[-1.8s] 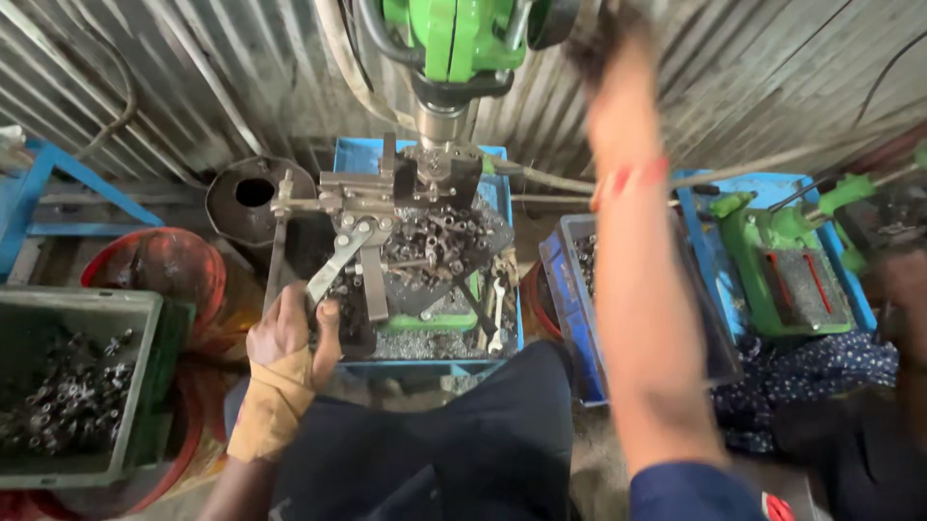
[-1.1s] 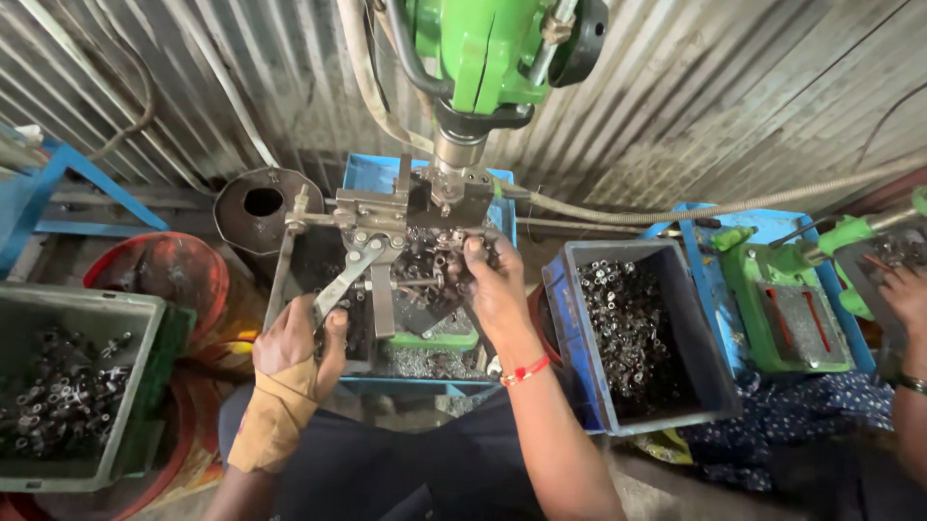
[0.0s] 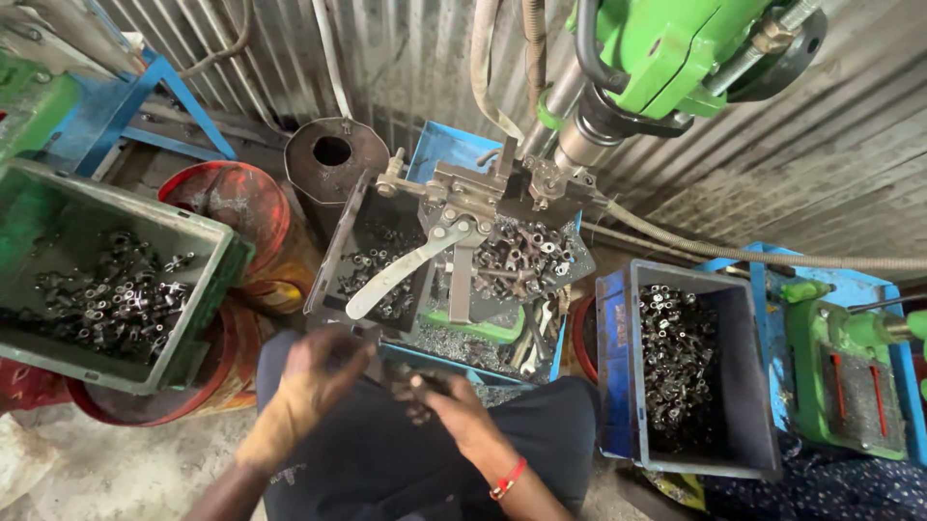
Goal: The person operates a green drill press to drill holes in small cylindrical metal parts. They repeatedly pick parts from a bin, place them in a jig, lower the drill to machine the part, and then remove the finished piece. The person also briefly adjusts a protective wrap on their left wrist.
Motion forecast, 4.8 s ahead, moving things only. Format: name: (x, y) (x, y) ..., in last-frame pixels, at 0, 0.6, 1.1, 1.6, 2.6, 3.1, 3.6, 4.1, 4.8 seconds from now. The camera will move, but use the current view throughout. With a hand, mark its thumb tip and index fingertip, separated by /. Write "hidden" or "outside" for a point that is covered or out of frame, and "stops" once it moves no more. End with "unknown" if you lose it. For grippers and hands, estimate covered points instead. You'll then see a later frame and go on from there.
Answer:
depth stop nut: (772, 38) (772, 38) (758, 28) (751, 44) (773, 81) (771, 77) (738, 74) (746, 83) (746, 83)
handful of small cylindrical metal parts: (414, 397) (723, 170) hidden hidden hidden hidden hidden (667, 260) (552, 290)
left hand: (364, 358)/(356, 353) (507, 171)/(519, 132) (690, 21)/(690, 15) (716, 45)/(698, 33) (751, 80)/(740, 65) (745, 80)/(721, 62) (721, 80)/(695, 55) (540, 270)/(554, 229) (411, 299)/(397, 257)
right hand: (413, 379)/(403, 380) (693, 134)/(719, 119) (707, 44)/(738, 19) (706, 61)/(726, 29) (724, 98)/(743, 68) (727, 102)/(745, 73) (707, 103)/(722, 63) (643, 236)/(647, 223) (548, 287)/(548, 271)

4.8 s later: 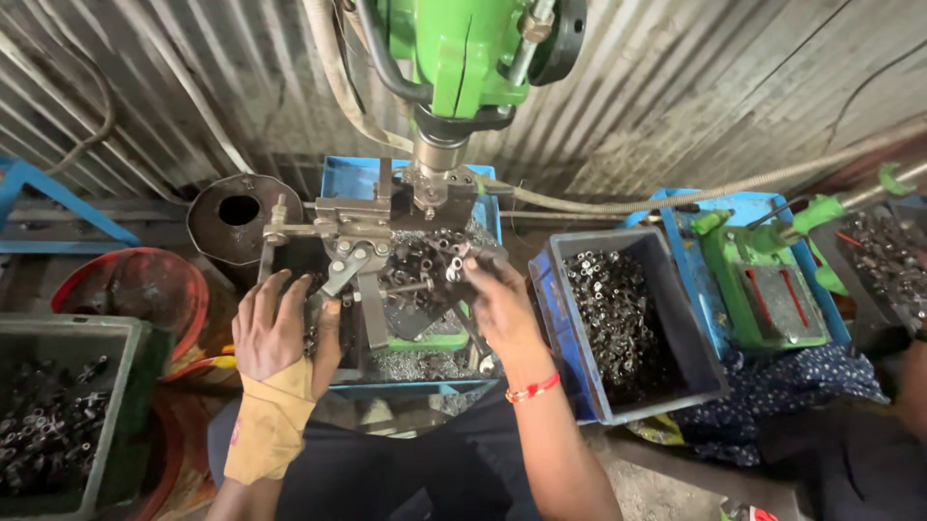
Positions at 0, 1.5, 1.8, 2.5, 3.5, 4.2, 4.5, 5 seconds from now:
silver jig clamp lever: (330, 285) (311, 252) (315, 252) (313, 254) (308, 259) (309, 305) (316, 309) (320, 300)
black drill press feed handle: hidden hidden outside (652, 64) (639, 90) hidden hidden hidden
handful of small cylindrical metal parts: (471, 266) hidden hidden hidden hidden hidden (501, 229) (494, 245)
left hand: (335, 310)/(309, 274) (311, 214)/(293, 213) (312, 210)/(292, 213) (308, 207)/(290, 215) (305, 211)/(288, 216) (324, 322)/(299, 299) (343, 329)/(309, 309) (349, 320)/(314, 315)
right hand: (466, 265)/(463, 251) outside outside (910, 106)/(780, 153) (857, 177)/(745, 210) outside (510, 193)/(506, 201) (461, 239)/(459, 236)

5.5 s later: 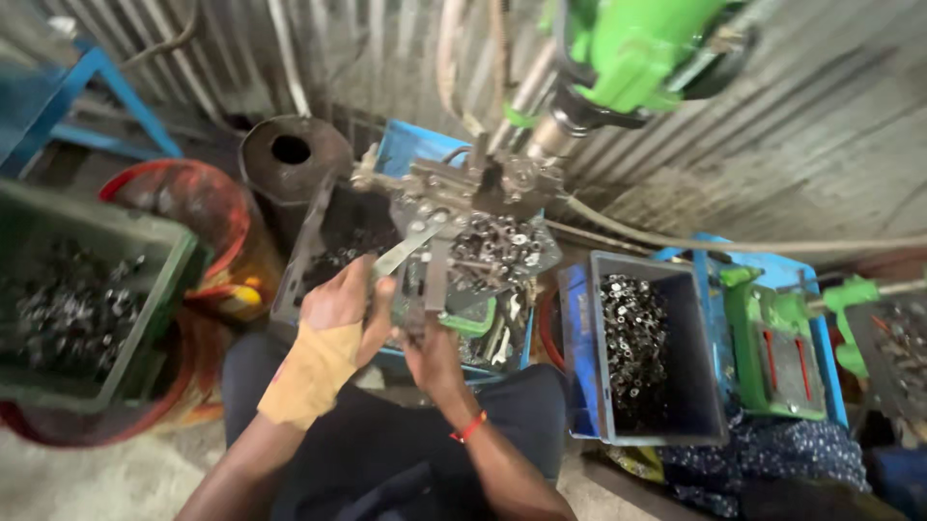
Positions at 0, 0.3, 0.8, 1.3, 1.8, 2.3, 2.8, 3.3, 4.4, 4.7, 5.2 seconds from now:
silver jig clamp lever: (391, 259) (395, 255) (392, 251) (387, 245) (395, 211) (395, 205) (396, 205) (396, 206) (393, 199) stops
black drill press feed handle: hidden hidden hidden hidden hidden outside outside outside (816, 79) (812, 81) (760, 114)
handful of small cylindrical metal parts: (544, 264) (539, 274) (531, 230) (492, 222) (596, 187) hidden hidden hidden hidden hidden hidden
left hand: (389, 285)/(376, 263) (387, 277)/(377, 264) (385, 274)/(374, 262) (373, 263)/(363, 251) (385, 173)/(375, 152) (393, 163)/(373, 163) (391, 163)/(376, 158) (389, 161)/(376, 159) (389, 153)/(372, 152) stops
right hand: (396, 331)/(406, 322) (521, 270)/(529, 257) (515, 234)/(525, 222) (506, 213)/(506, 207) (634, 160)/(610, 166) outside outside outside outside/(821, 205) outside/(812, 212) (890, 243)/(764, 252)

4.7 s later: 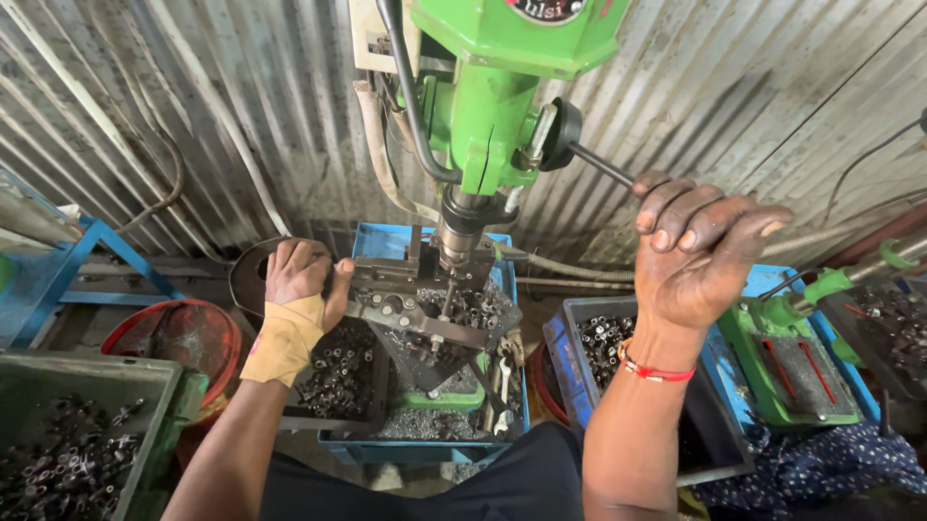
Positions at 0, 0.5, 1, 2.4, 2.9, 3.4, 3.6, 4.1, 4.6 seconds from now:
silver jig clamp lever: (353, 308) (354, 307) (349, 317) (335, 369) (339, 360) (334, 366) stops
black drill press feed handle: (614, 171) (600, 196) (586, 89) (596, 85) stops
depth stop nut: (530, 156) (530, 156) (530, 156) (530, 156) (530, 156) (530, 156) (530, 156) (530, 156) (555, 134)
handful of small cylindrical metal parts: hidden hidden hidden (533, 270) (445, 306) (473, 346) (451, 362) (569, 206) hidden
left hand: (349, 264)/(332, 267) (348, 267)/(334, 268) (337, 285)/(328, 273) (356, 125)/(353, 93) (333, 380)/(320, 343) (426, 385)/(417, 343) (425, 387)/(418, 358) (237, 394)/(192, 362) (488, 220)/(503, 164)
right hand: (787, 228)/(691, 250) (753, 264)/(667, 290) (617, 26)/(592, 17) (514, 262)/(511, 251) (462, 282)/(450, 284) (485, 332)/(474, 320) (461, 351)/(447, 338) (539, 180)/(560, 164) (532, 144)/(555, 135)

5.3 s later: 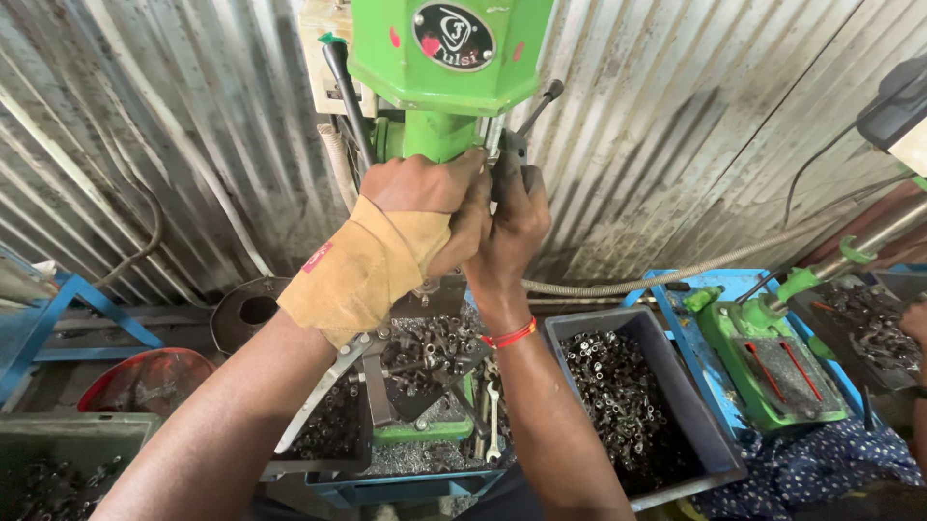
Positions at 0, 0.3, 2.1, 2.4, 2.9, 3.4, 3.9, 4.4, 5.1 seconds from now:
steel open-ended wrench: (494, 423) (494, 423) (494, 423) (494, 423) (491, 412) (574, 284) (549, 258) (525, 223) (544, 224)
left hand: (479, 187)/(478, 165) (478, 194)/(479, 171) (507, 252)/(468, 180) (500, 246)/(487, 183) (489, 254)/(460, 156) (478, 254)/(462, 160) (478, 250)/(465, 158) (484, 250)/(468, 156) (486, 250)/(469, 151)
right hand: (483, 171)/(509, 132) (482, 169)/(499, 138) (533, 200)/(543, 195) (502, 395)/(508, 394) (479, 429)/(493, 429) (532, 310)/(552, 276) (499, 269)/(519, 237) (508, 266)/(524, 233) (507, 258)/(525, 227)

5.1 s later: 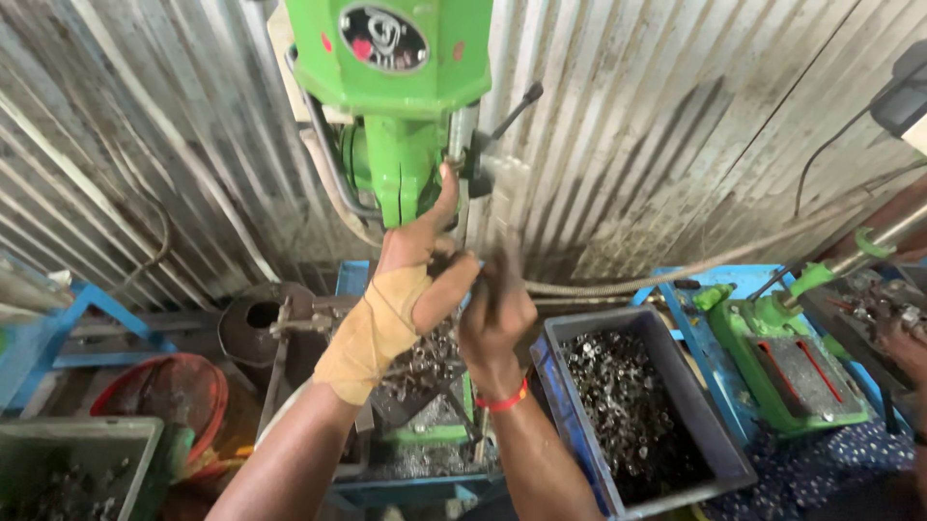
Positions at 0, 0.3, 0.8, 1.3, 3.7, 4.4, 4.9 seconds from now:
steel open-ended wrench: (503, 239) (498, 232) (525, 126) (490, 129) hidden hidden hidden
left hand: (463, 261)/(445, 162) (466, 259)/(444, 158) (460, 195)/(440, 160) (467, 177)/(459, 172) outside (312, 510)/(299, 481) (325, 484)/(347, 482)
right hand: (491, 266)/(508, 235) (487, 258)/(500, 227) (485, 154)/(479, 147) (468, 155)/(468, 163) (469, 488)/(466, 467) outside outside

